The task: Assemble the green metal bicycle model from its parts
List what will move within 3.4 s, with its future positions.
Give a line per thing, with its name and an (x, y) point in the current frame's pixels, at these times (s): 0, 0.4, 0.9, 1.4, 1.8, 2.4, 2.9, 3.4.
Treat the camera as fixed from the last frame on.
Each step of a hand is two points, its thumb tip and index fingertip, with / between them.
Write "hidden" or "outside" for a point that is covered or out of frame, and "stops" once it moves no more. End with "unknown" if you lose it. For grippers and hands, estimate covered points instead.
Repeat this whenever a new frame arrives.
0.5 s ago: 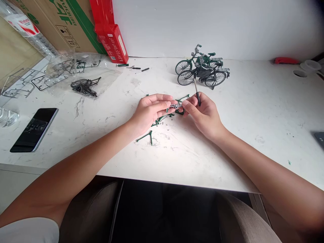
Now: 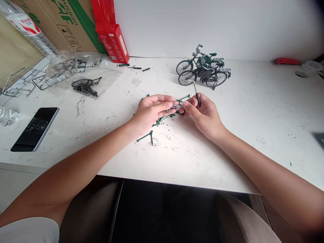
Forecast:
small black-handled screwdriver: (197, 96) (197, 96) (196, 96) (195, 97) (202, 97) (211, 92) (202, 92) (197, 94)
left hand: (174, 104)/(173, 101) (174, 104)/(173, 101) (178, 110)/(174, 102) (179, 114)/(176, 104) (178, 111)/(179, 105) (177, 113)/(179, 107) (176, 115)/(179, 108) (176, 117)/(179, 110)
right hand: (183, 102)/(195, 108) (183, 102)/(195, 108) (181, 103)/(194, 108) (180, 106)/(195, 109) (180, 108)/(201, 109) (182, 107)/(208, 104) (182, 108)/(202, 105) (183, 112)/(200, 108)

